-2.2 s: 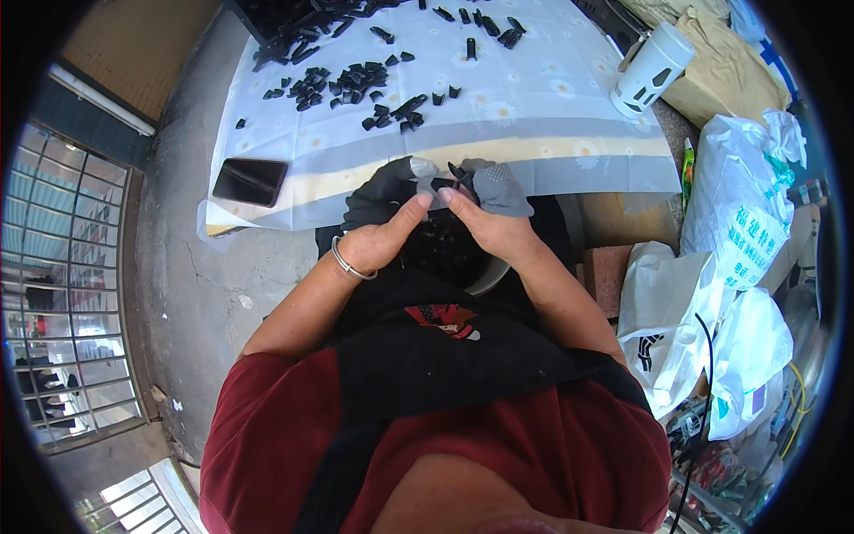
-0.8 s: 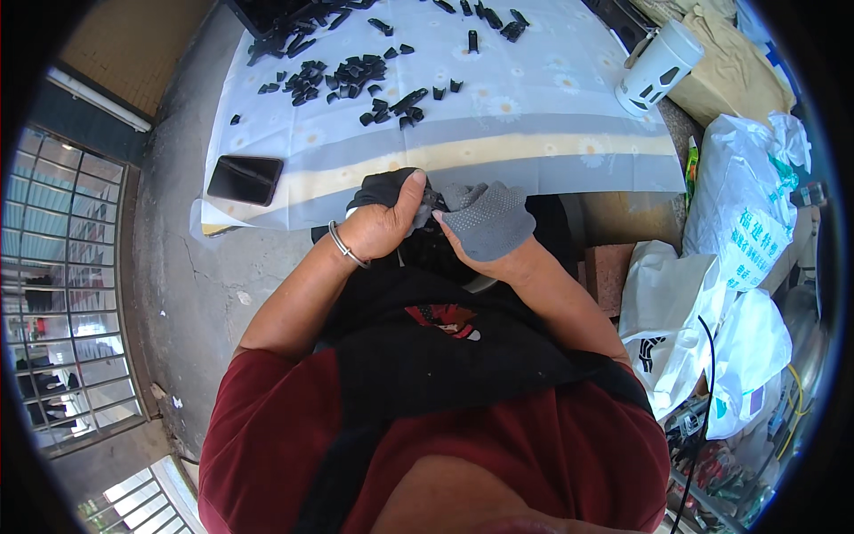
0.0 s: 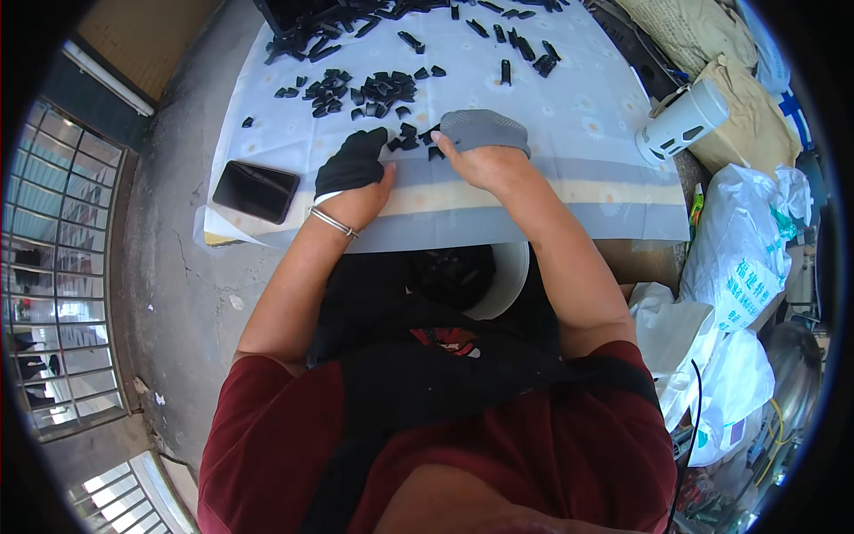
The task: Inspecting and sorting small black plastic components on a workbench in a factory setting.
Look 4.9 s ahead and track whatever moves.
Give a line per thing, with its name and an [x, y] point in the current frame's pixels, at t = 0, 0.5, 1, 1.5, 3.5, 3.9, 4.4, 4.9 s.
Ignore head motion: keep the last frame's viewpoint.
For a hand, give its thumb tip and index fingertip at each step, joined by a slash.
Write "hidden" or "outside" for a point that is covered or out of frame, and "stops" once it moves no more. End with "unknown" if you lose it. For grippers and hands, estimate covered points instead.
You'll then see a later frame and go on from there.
long black plastic clip: [431, 133] [451, 97] [420, 253] [425, 235] [454, 271] [462, 271] [460, 266] [439, 250]
left hand: [396, 165]/[389, 142] [381, 152]/[382, 139] [430, 238]/[435, 206] [396, 208]/[412, 225] [425, 214]/[435, 242] [437, 215]/[445, 244] [449, 228]/[448, 248] [432, 214]/[422, 224]
right hand: [440, 136]/[453, 136] [447, 119]/[452, 103] [426, 260]/[421, 231] [432, 249]/[440, 223] [467, 273]/[483, 264] [471, 270]/[485, 260] [458, 268]/[466, 255] [455, 261]/[463, 247]

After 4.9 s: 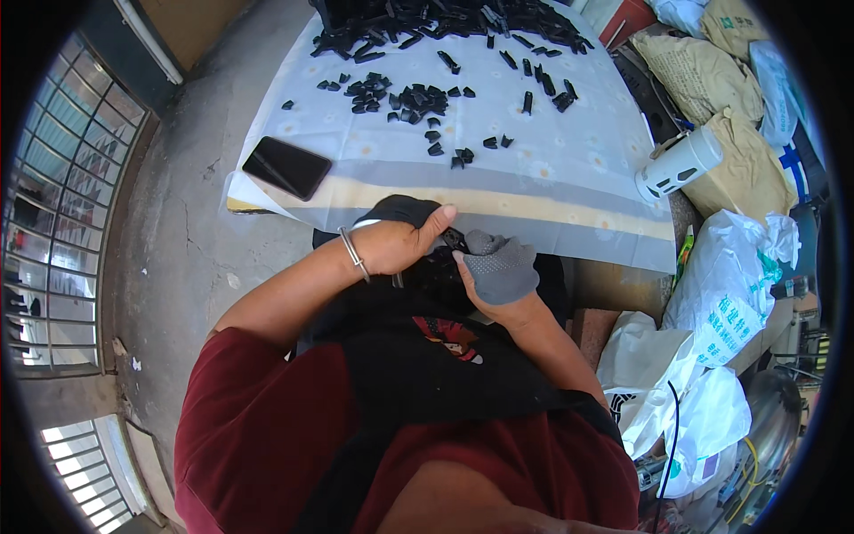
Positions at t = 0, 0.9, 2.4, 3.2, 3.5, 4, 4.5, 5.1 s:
pile of small black plastic caps: [400, 99] [422, 100] [417, 116] stops
bunch of long black plastic clips: [467, 19] [467, 19] [452, 43] [487, 86] [515, 116] [529, 134] [525, 119] [525, 119]
left hand: [450, 211]/[437, 222] [413, 112]/[414, 104] outside [488, 44]/[471, 30] [525, 70]/[514, 51] [527, 92]/[516, 79] [461, 162]/[470, 152] [448, 128]/[445, 115]
right hand: [461, 260]/[471, 248] [440, 116]/[445, 102] [507, 20]/[519, 22] [503, 49]/[512, 51] [535, 83]/[543, 91] [578, 115]/[583, 113] [525, 167]/[520, 160] [500, 175]/[508, 163]

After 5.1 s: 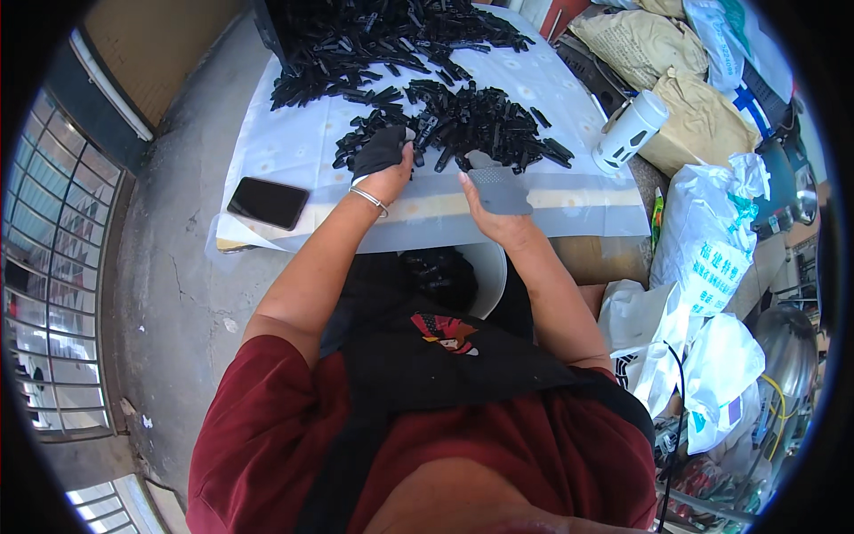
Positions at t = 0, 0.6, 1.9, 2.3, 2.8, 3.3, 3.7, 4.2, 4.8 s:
long black plastic clip: [463, 163] [438, 208] [443, 237] [435, 243] hidden hidden hidden hidden hidden
long black plastic clip: hidden hidden hidden hidden hidden [473, 200] [446, 211] [432, 224] [455, 217]
left hand: [411, 145]/[406, 134] [412, 187]/[417, 164] [424, 214]/[427, 232] [435, 223]/[425, 227] [406, 182]/[403, 171] [399, 187]/[399, 176] [406, 212]/[401, 204] [426, 240]/[429, 236] [419, 207]/[428, 232]
right hand: [463, 178]/[469, 166] [445, 221]/[446, 196] [450, 253]/[457, 241] [443, 253]/[450, 236] [494, 191]/[499, 187] [466, 210]/[466, 204] [448, 224]/[452, 207] [435, 237]/[442, 221] [455, 234]/[463, 220]

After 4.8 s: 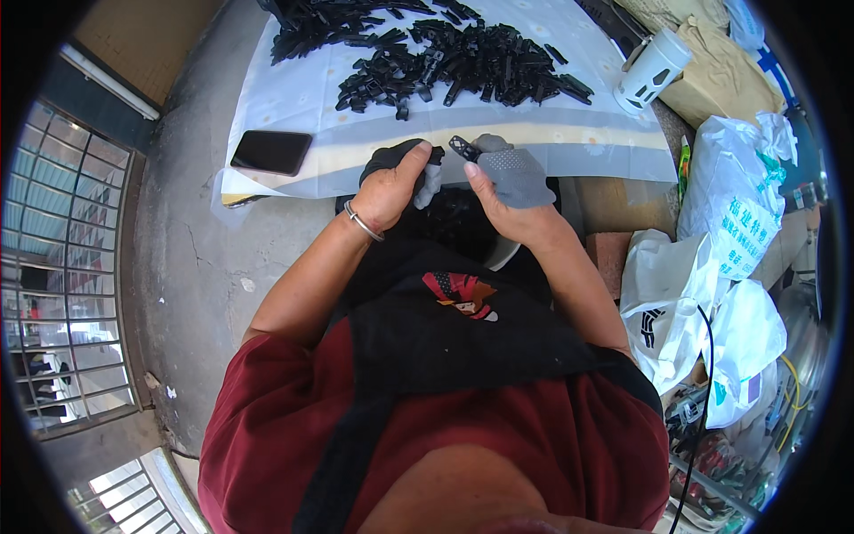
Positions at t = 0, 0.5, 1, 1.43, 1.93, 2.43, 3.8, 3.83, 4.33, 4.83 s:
long black plastic clip: [463, 148] [457, 164] [456, 173] hidden hidden hidden hidden hidden hidden hidden
long black plastic clip: hidden hidden hidden [449, 98] [444, 101] [439, 153] [446, 157] [447, 160] hidden hidden
long black plastic clip: hidden hidden hidden hidden hidden [463, 94] [463, 94] [463, 94] [463, 94] [466, 111]
left hand: [424, 140]/[437, 167] [435, 147]/[434, 166] [449, 164]/[449, 172] [399, 110]/[398, 102] [402, 121]/[393, 111] [424, 143]/[435, 161] [435, 126]/[428, 158] [438, 131]/[431, 158] [408, 111]/[396, 107] [413, 122]/[411, 106]
right hand: [464, 166]/[473, 153] [465, 180]/[473, 176] [454, 192]/[461, 182] [466, 100]/[470, 97] [455, 106]/[455, 93] [440, 160]/[446, 142] [449, 167]/[462, 161] [449, 168]/[461, 163] [460, 156]/[470, 142] [472, 127]/[469, 113]

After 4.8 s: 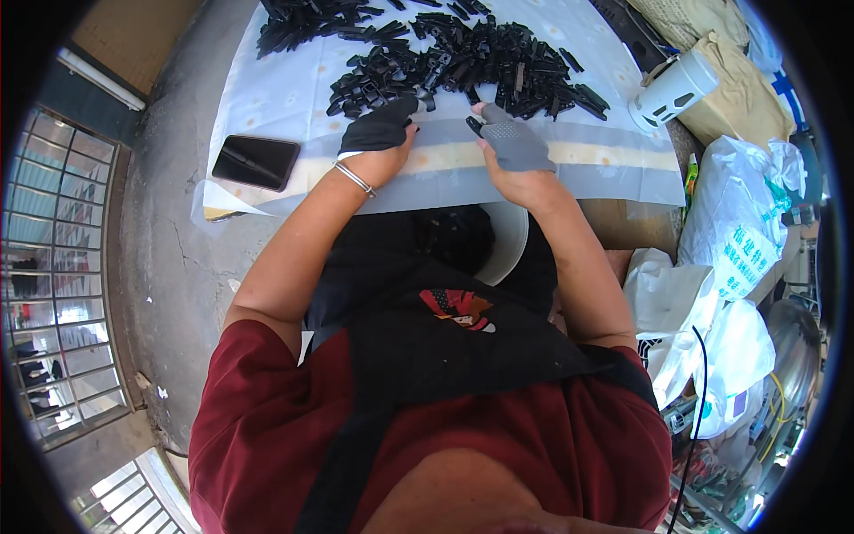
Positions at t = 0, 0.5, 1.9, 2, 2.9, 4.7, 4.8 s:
long black plastic clip: [475, 127] [444, 182] hidden hidden hidden hidden hidden
long black plastic clip: hidden hidden hidden [495, 128] [460, 172] [447, 170] [450, 170]
left hand: [413, 130]/[411, 112] [429, 170]/[439, 176] [403, 114]/[410, 103] [401, 122]/[407, 110] [424, 158]/[437, 186] [423, 161]/[434, 172] [422, 155]/[436, 171]
right hand: [479, 141]/[475, 124] [440, 193]/[444, 171] [503, 133]/[507, 114] [503, 139]/[503, 113] [469, 185]/[476, 171] [448, 188]/[458, 168] [451, 188]/[461, 168]

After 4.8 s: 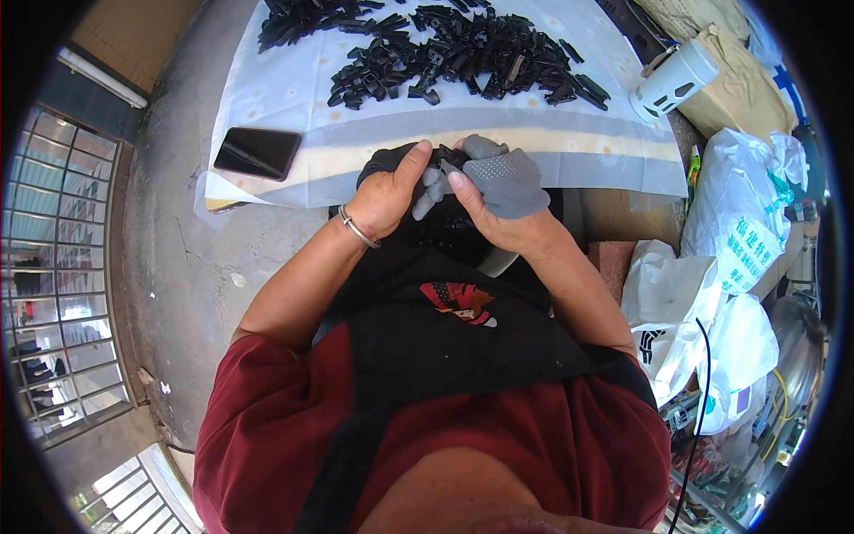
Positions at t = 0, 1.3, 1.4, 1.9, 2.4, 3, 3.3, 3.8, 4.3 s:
long black plastic clip: hidden [484, 103] [482, 105] [439, 146] [448, 161] hidden hidden hidden hidden
small black plastic cap: hidden [409, 107] [406, 110] [425, 142] [430, 154] hidden hidden hidden hidden
small black plastic cap: [431, 97] [431, 97] [431, 97] [431, 97] [431, 97] [433, 101] [433, 113] [433, 137] [433, 164]
left hand: [422, 143]/[437, 160] [406, 108]/[405, 93] [405, 108]/[400, 97] [423, 157]/[434, 163] [421, 140]/[433, 166] [431, 121]/[421, 107] [435, 111]/[428, 100] [426, 139]/[421, 130] [429, 149]/[434, 160]
right hand: [452, 176]/[462, 156] [492, 131]/[496, 117] [494, 133]/[498, 121] [449, 159]/[454, 139] [461, 178]/[472, 163] [509, 121]/[503, 104] [507, 94]/[502, 83] [458, 166]/[459, 142] [445, 180]/[455, 160]

